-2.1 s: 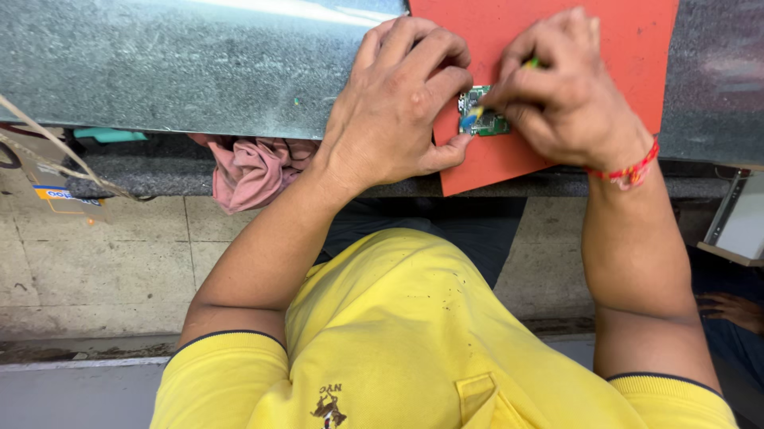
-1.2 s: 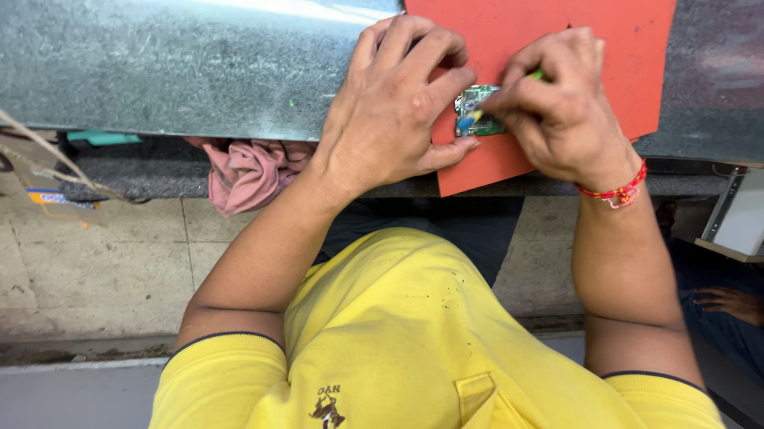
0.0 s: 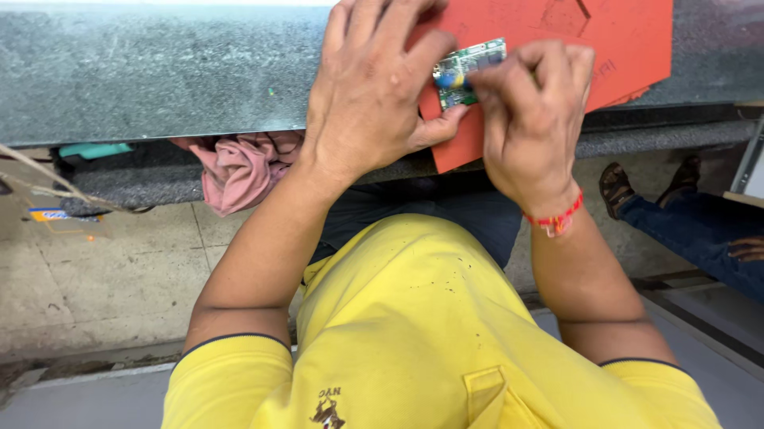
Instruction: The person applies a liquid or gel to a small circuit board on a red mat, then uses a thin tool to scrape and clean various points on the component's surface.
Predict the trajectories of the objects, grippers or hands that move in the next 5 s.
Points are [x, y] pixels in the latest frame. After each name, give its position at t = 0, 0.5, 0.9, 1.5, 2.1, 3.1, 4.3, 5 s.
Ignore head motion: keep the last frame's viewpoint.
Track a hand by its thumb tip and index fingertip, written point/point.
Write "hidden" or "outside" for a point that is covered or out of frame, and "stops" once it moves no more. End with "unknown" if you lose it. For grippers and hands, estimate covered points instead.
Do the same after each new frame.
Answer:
blue, yellow and green toothbrush: [457, 80] [475, 50] [463, 53] [452, 77] [456, 76] [471, 93] [468, 72] [451, 94]
left hand: [451, 112]/[439, 51] [454, 116]/[438, 54] [460, 112]/[440, 50] [452, 113]/[439, 49] [454, 114]/[443, 52] [456, 112]/[452, 50] [438, 118]/[457, 54] [443, 116]/[459, 49]
right hand: [494, 80]/[486, 80] [503, 57]/[495, 59] [502, 39]/[487, 46] [490, 56]/[484, 58] [485, 65]/[481, 66] [501, 96]/[497, 100] [519, 75]/[494, 76] [492, 90]/[478, 100]

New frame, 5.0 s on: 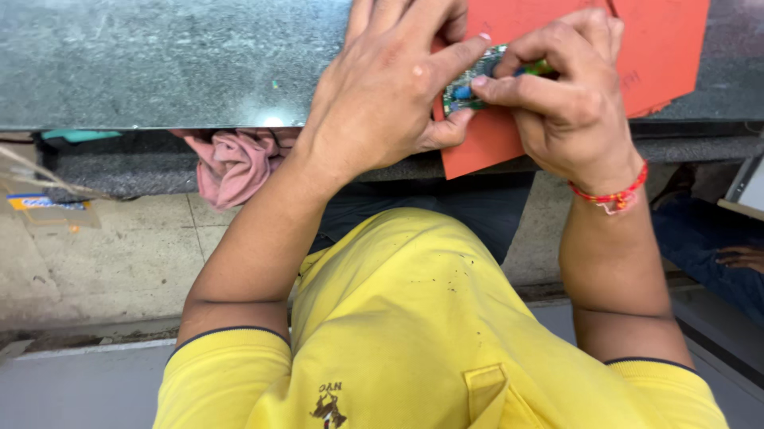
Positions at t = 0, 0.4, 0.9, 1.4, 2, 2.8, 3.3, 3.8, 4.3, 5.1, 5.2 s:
blue, yellow and green toothbrush: [466, 92] [497, 77] [503, 55] [503, 75] [514, 66] [504, 55] [494, 65] [501, 80] [447, 74] [438, 62] [443, 73]
small green circuit board: [475, 79] [482, 77] [479, 75] [482, 80] [483, 88] [474, 87] [481, 90] [477, 85] [439, 81] [436, 83] [442, 88]
left hand: [457, 116]/[479, 44] [470, 119]/[474, 47] [468, 115]/[474, 47] [463, 117]/[472, 52] [471, 126]/[476, 57] [460, 124]/[474, 58] [461, 122]/[481, 59] [458, 118]/[472, 55] [433, 118]/[437, 52] [432, 116]/[426, 53] [437, 120]/[434, 58]
right hand: [511, 90]/[495, 99] [542, 87]/[519, 89] [537, 91]/[515, 82] [538, 84]/[516, 88] [549, 86]/[514, 94] [545, 89]/[528, 93] [537, 82]/[514, 84] [537, 80]/[516, 82] [486, 69]/[476, 75] [473, 65]/[459, 71] [477, 74]/[464, 77]

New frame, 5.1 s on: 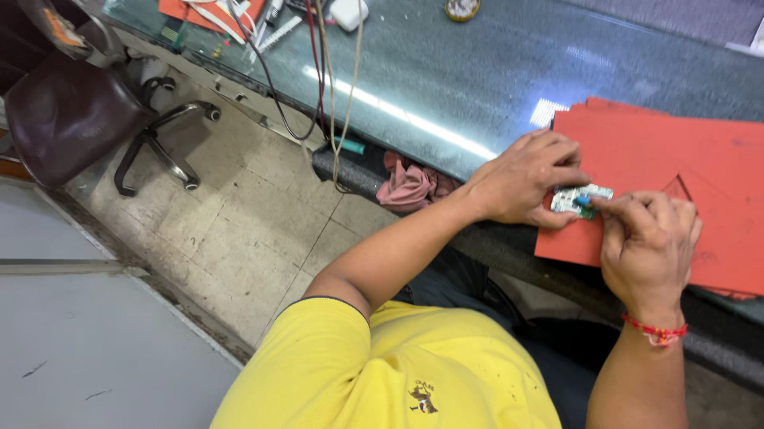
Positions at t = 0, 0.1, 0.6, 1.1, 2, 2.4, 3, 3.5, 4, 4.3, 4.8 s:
blue, yellow and green toothbrush: [585, 200] [586, 208] [597, 210] [592, 211] [612, 208] [591, 224] [590, 223] [596, 218] [611, 216] [610, 219] [625, 206]
small green circuit board: [580, 201] [582, 206] [592, 209] [588, 209] [586, 216] [593, 219] [598, 219] [603, 211] [599, 220] [603, 222] [592, 208]
left hand: [568, 219]/[582, 183] [570, 224]/[585, 189] [581, 230]/[597, 193] [572, 230]/[582, 193] [572, 240]/[581, 198] [578, 243]/[583, 202] [580, 243]/[588, 205] [585, 236]/[597, 195] [589, 234]/[608, 189] [593, 234]/[610, 190] [579, 253]/[583, 181]
right hand: [610, 213]/[598, 211] [610, 218]/[600, 216] [619, 223]/[613, 213] [614, 219]/[605, 213] [632, 232]/[619, 220] [623, 238]/[610, 228] [618, 240]/[606, 229] [623, 234]/[612, 227] [628, 243]/[616, 224] [634, 242]/[620, 221] [643, 225]/[640, 213]

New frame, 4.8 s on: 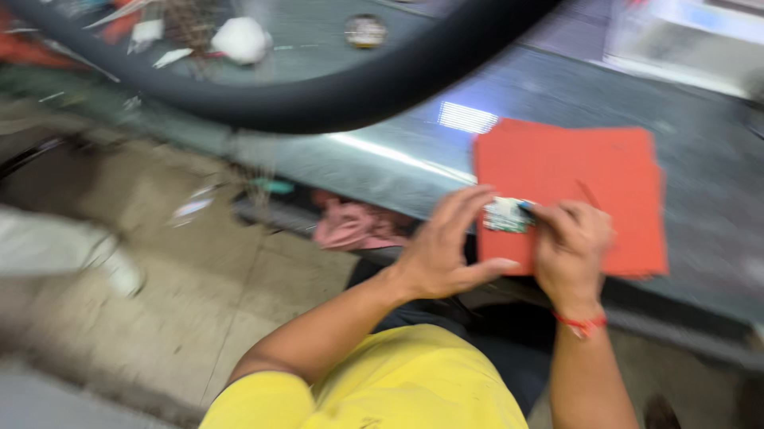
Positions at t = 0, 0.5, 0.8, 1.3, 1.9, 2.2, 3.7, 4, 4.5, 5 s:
blue, yellow and green toothbrush: [526, 207] [510, 201] [512, 213] [509, 220] [510, 215] [514, 217] [523, 195] [519, 201] [521, 206] [519, 210]
left hand: [500, 267]/[487, 199] [289, 129]/[334, 110] [502, 243]/[494, 200] [503, 248]/[502, 210] [511, 228]/[498, 197] [513, 229]/[503, 194] [514, 228]/[507, 194] [513, 229]/[504, 191] [509, 232]/[502, 196] [457, 132]/[477, 132]
right hand: [544, 221]/[539, 212] [528, 214]/[522, 212] [529, 223]/[523, 220] [532, 224]/[520, 221] [538, 230]/[521, 219] [543, 236]/[526, 223] [533, 209]/[522, 199] [532, 216]/[519, 208] [539, 226]/[525, 216] [544, 218]/[531, 211]

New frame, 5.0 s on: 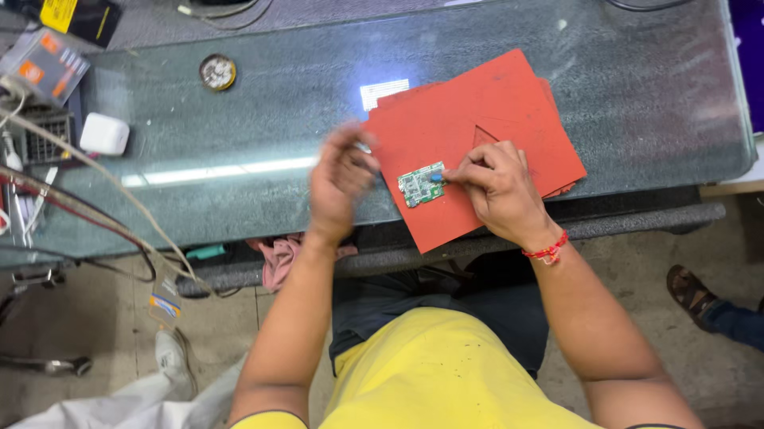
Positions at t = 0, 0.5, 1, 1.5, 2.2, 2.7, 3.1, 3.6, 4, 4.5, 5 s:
blue, yellow and green toothbrush: [437, 176] [425, 154] [430, 183] [428, 184] [415, 178] [426, 165] [425, 163] [423, 181] [430, 167] [425, 165] [421, 156]
small green circuit board: [421, 185] [421, 185] [416, 178] [418, 182] [414, 184] [415, 180] [413, 181] [411, 187] [412, 190] [397, 191] [398, 189]
left hand: [333, 137]/[361, 122] [366, 150]/[352, 116] [423, 195]/[407, 163] [423, 199]/[407, 167] [421, 200]/[403, 166] [418, 201]/[402, 168] [420, 199]/[403, 165] [420, 204]/[401, 170] [421, 210]/[402, 178] [410, 208]/[388, 180] [410, 204]/[387, 174]
right hand: [463, 174]/[447, 173] [450, 169]/[435, 158] [451, 189]/[433, 179] [464, 178]/[445, 178] [439, 177]/[426, 177] [445, 172]/[429, 173] [445, 167]/[431, 167] [450, 181]/[433, 177] [452, 178]/[443, 179] [459, 171]/[449, 171] [453, 167]/[442, 167]

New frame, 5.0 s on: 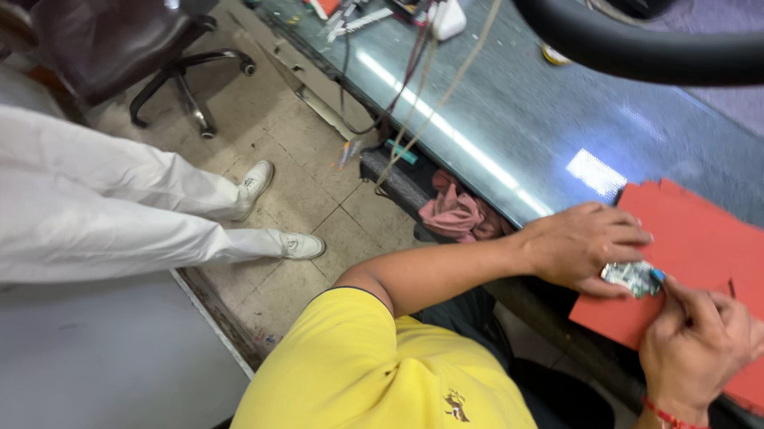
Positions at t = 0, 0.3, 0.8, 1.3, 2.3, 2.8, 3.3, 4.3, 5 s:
blue, yellow and green toothbrush: [658, 276] [660, 299] [673, 292] [669, 302] [661, 292] [673, 297] [667, 299] [650, 327] [645, 309]
small green circuit board: [632, 278] [644, 289] [654, 290] [654, 292] [663, 291] [658, 290] [662, 295] [662, 294] [653, 291]
left hand: [622, 297]/[634, 259] [631, 309]/[650, 265] [633, 304]/[655, 269] [631, 300]/[653, 268] [629, 290]/[665, 276] [630, 290]/[655, 278] [635, 302]/[664, 276] [634, 302]/[640, 283] [630, 304]/[638, 285]
right hand: [673, 314]/[664, 303] [676, 330]/[667, 317] [691, 320]/[680, 303] [685, 322]/[677, 316] [687, 313]/[675, 306] [697, 312]/[685, 303] [694, 320]/[686, 307] [635, 330]/[671, 303] [639, 316]/[665, 298]

